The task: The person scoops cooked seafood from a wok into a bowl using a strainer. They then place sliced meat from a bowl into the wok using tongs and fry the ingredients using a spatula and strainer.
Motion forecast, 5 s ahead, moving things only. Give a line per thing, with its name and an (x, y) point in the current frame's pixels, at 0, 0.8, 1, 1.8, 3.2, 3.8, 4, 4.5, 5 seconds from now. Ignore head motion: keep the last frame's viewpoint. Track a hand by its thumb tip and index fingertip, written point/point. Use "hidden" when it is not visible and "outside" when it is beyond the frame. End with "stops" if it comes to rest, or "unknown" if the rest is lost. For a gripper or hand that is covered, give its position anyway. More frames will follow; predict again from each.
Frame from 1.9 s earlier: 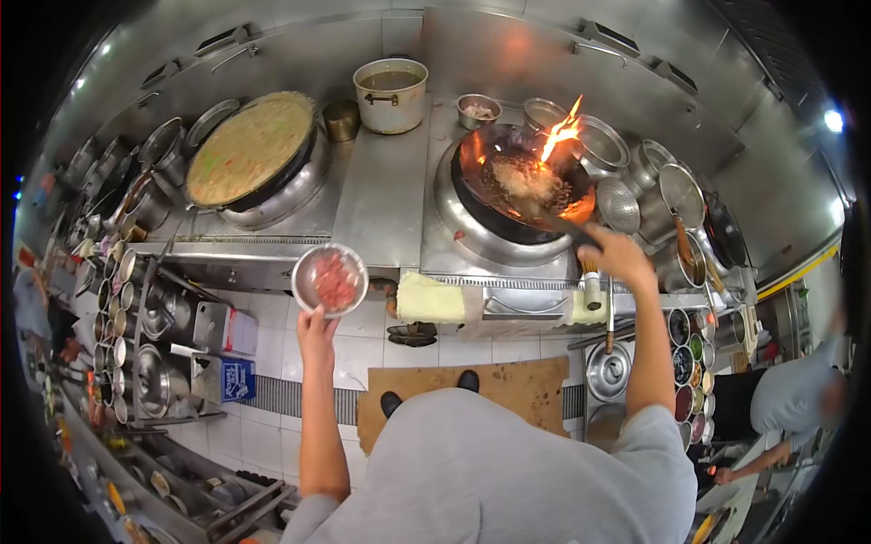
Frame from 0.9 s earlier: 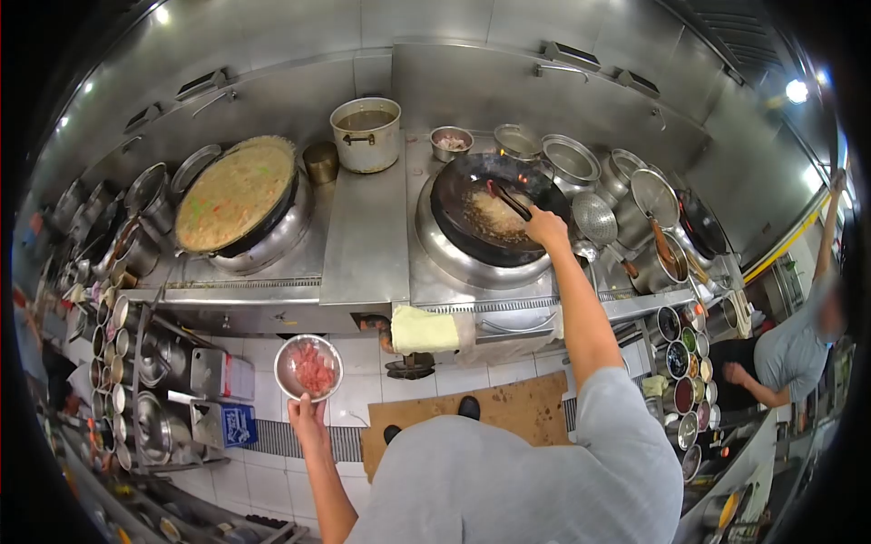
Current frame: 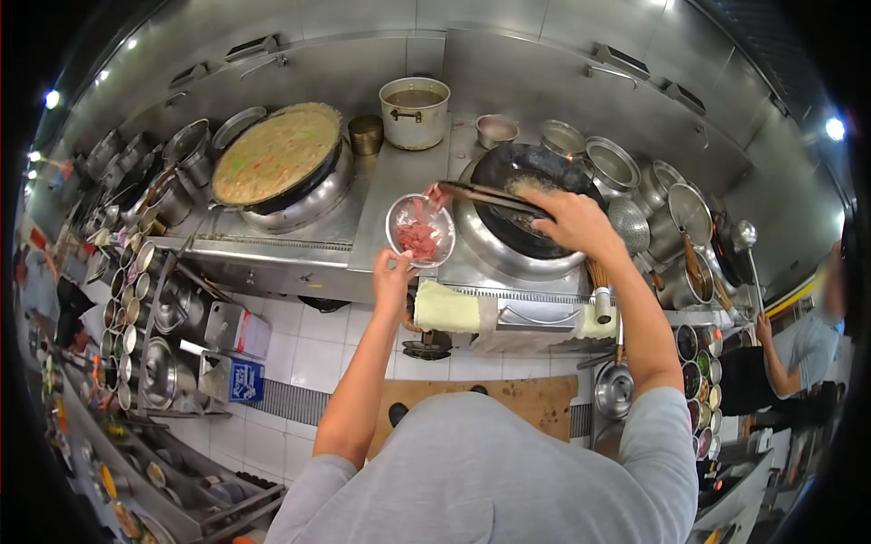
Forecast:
small steel meat bowl: (419, 230) (408, 242) (425, 214) (424, 241) (444, 245) (407, 231) (431, 212) (456, 233) (433, 247)
black-handled metal tongs: (493, 199) (518, 177) (480, 211) (547, 186) (580, 178) (521, 193) (485, 214) (564, 208) (600, 198)
left hand: (409, 248)/(404, 258) (396, 256)/(391, 264) (410, 237)/(403, 244) (408, 255)/(405, 264) (428, 261)/(423, 269) (395, 253)/(392, 259) (416, 238)/(408, 247) (441, 249)/(437, 256) (416, 264)/(414, 270)
right hand: (539, 221)/(529, 193) (554, 199)/(554, 167) (522, 226)/(511, 191) (569, 210)/(576, 192) (599, 200)/(599, 182) (555, 211)/(545, 179) (532, 230)/(519, 200) (589, 232)/(588, 210) (608, 218)/(616, 208)

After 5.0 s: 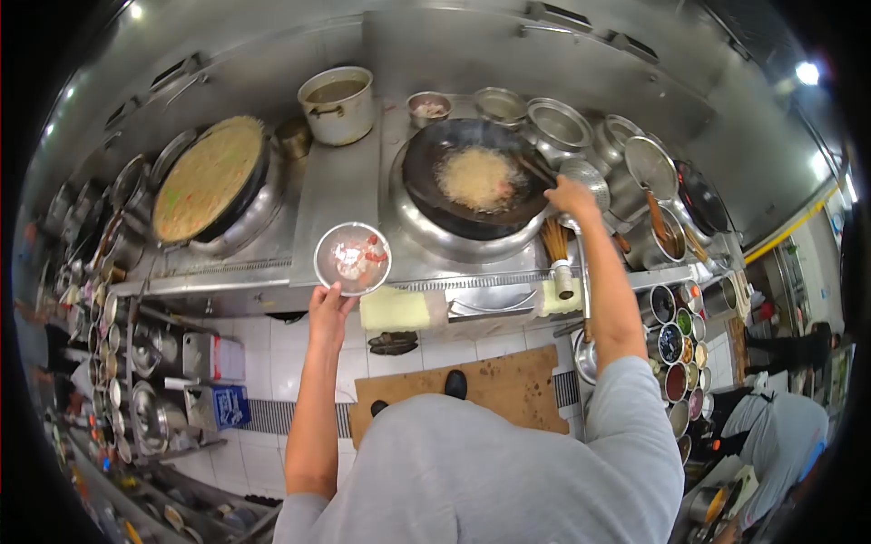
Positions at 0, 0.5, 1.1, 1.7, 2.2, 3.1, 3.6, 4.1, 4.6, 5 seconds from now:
small steel meat bowl: (352, 258) (353, 234) (367, 264) (369, 288) (494, 411) outside stops
black-handled metal tongs: (539, 169) (412, 225) (528, 208) (532, 292) (489, 463) outside outside (514, 499) (358, 424) (262, 362)
left hand: (338, 280)/(337, 287) (347, 263)/(342, 275) (351, 286)/(350, 293) (352, 309)/(350, 316) (462, 406)/(456, 406) (439, 488)/(439, 482) (410, 478)/(407, 471) (335, 471)/(333, 467) (285, 472)/(284, 471) (278, 490)/(277, 489)
right hand: (550, 190)/(560, 178) (462, 239)/(445, 207) (552, 226)/(553, 205) (524, 328)/(545, 310) (483, 489)/(480, 484) outside outside (490, 510)/(497, 504) (370, 440)/(364, 446) (270, 367)/(271, 379)

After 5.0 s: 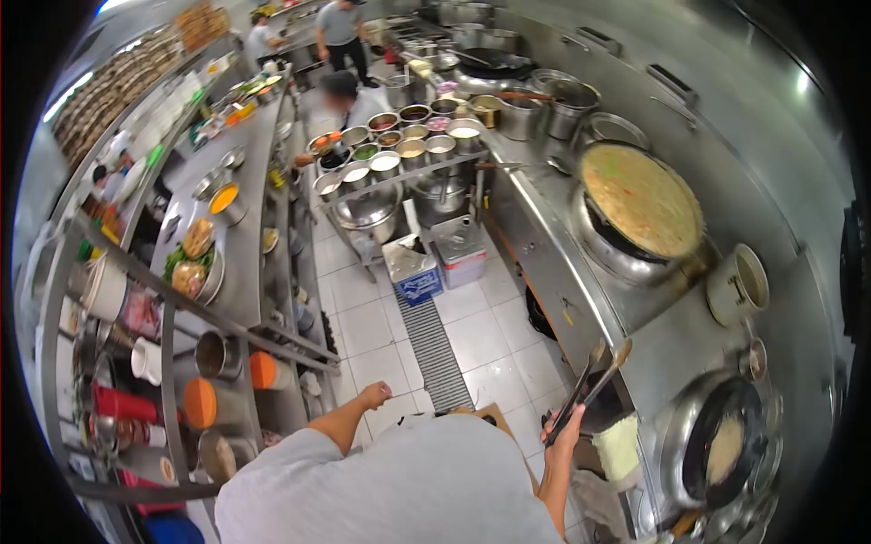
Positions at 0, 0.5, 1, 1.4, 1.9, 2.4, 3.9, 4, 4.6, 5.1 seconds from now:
black-handled metal tongs: (582, 392) (545, 281) (512, 172) (609, 80) (612, 123) hidden (395, 509) (384, 509) (339, 511) outside
left hand: (392, 395)/(390, 392) (390, 397)/(387, 396) (376, 289)/(375, 291) (378, 292)/(376, 292) (396, 248)/(395, 240) (404, 230)/(402, 230) (485, 350)/(497, 349) (499, 378)/(517, 375) (598, 486)/(595, 484) (588, 516)/(583, 515)
right hand: (586, 405)/(566, 403) (539, 310)/(551, 300) (518, 175)/(517, 188) (603, 90)/(608, 100) (614, 125)/(618, 128) (597, 126)/(602, 130) (384, 499)/(384, 501) (373, 497)/(372, 499) (336, 502)/(331, 501) outside

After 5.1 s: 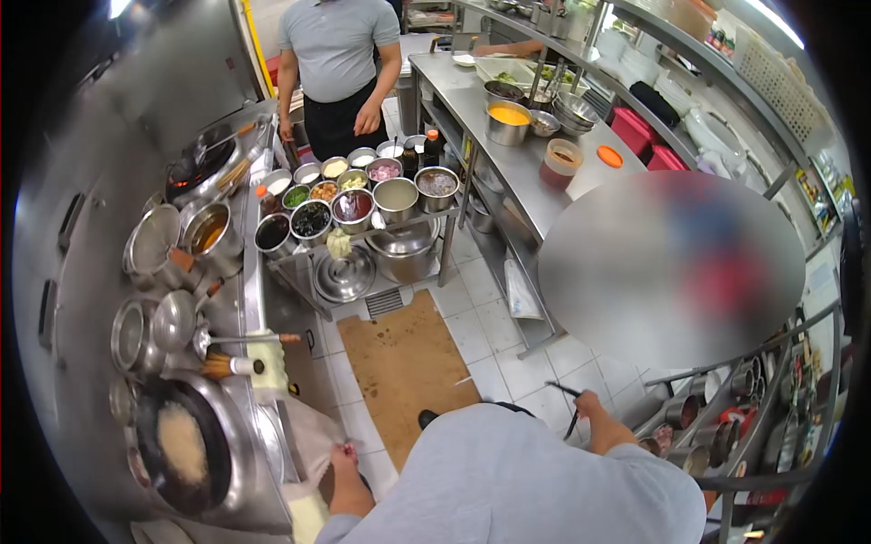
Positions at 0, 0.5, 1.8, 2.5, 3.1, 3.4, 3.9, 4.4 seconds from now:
black-handled metal tongs: (570, 396) (506, 244) hidden hidden hidden hidden hidden hidden
left hand: (333, 438)/(338, 442) (315, 436)/(324, 438) (370, 372)/(359, 372) (506, 467)/(499, 470) (527, 483)/(526, 490) (538, 461)/(536, 457) (571, 511)/(570, 512) (579, 540)/(579, 540)
right hand: (574, 402)/(579, 403) (508, 251)/(515, 250) (474, 303)/(471, 304) (361, 350)/(354, 352) (385, 429)/(388, 423) (384, 506)/(380, 511) (428, 524)/(426, 525) outside

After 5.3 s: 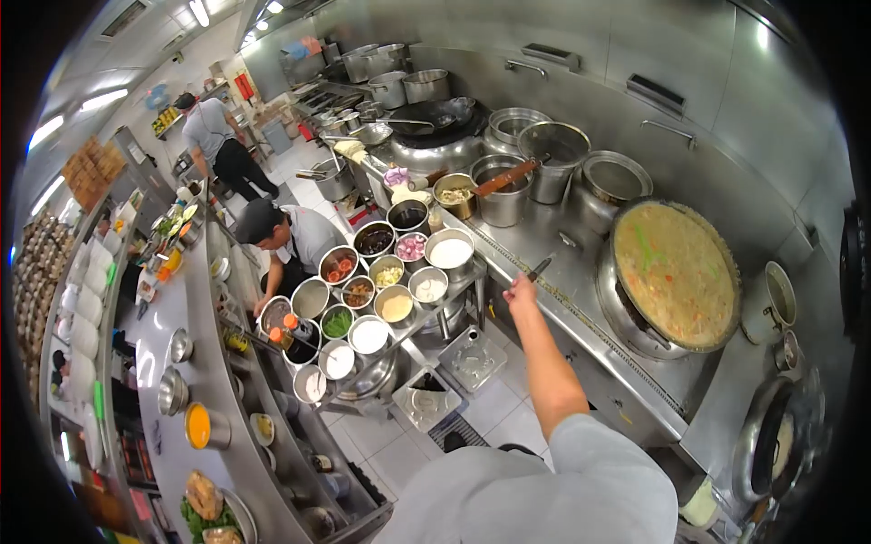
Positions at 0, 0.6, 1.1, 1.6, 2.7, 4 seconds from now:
long metal wok spatula: (532, 276) (590, 208) (604, 188) (588, 214) hidden (584, 335)
left hand: (396, 503)/(393, 495) (377, 429)/(375, 423) (393, 438)/(390, 435) (394, 412)/(394, 407) (438, 331)/(437, 325) (492, 389)/(498, 386)
right hand: (516, 268)/(514, 274) (588, 183)/(590, 189) (591, 170)/(591, 174) (584, 201)/(581, 202) (597, 186)/(599, 186) (597, 395)/(602, 386)

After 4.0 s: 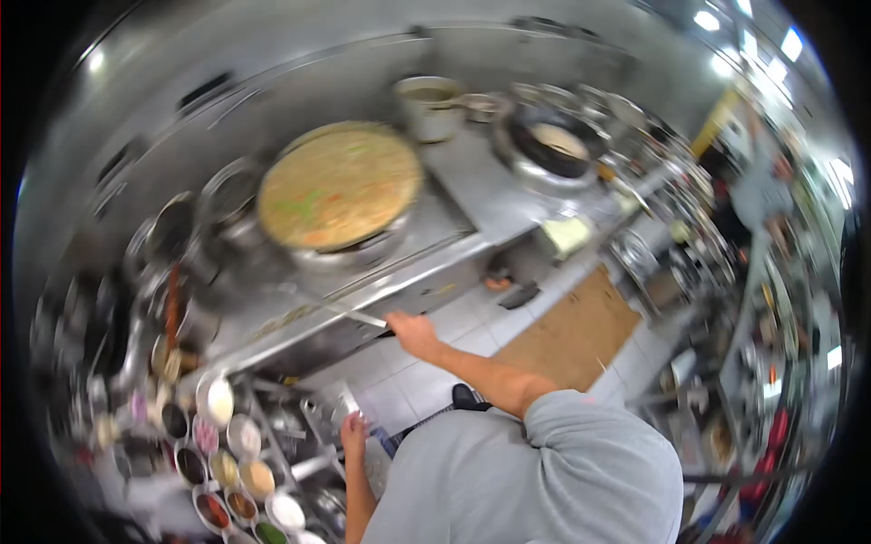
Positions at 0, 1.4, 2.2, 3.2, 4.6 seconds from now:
long metal wok spatula: (340, 309) (646, 363) (677, 295) (651, 192) (647, 144)
left hand: (362, 417)/(360, 409) (480, 366)/(480, 364) (589, 306)/(583, 300) (593, 329)/(588, 330) (595, 346)/(589, 342)
right hand: (399, 324)/(392, 316) (637, 376)/(638, 379) (685, 327)/(686, 323) (656, 214)/(655, 203) (653, 161)/(651, 155)

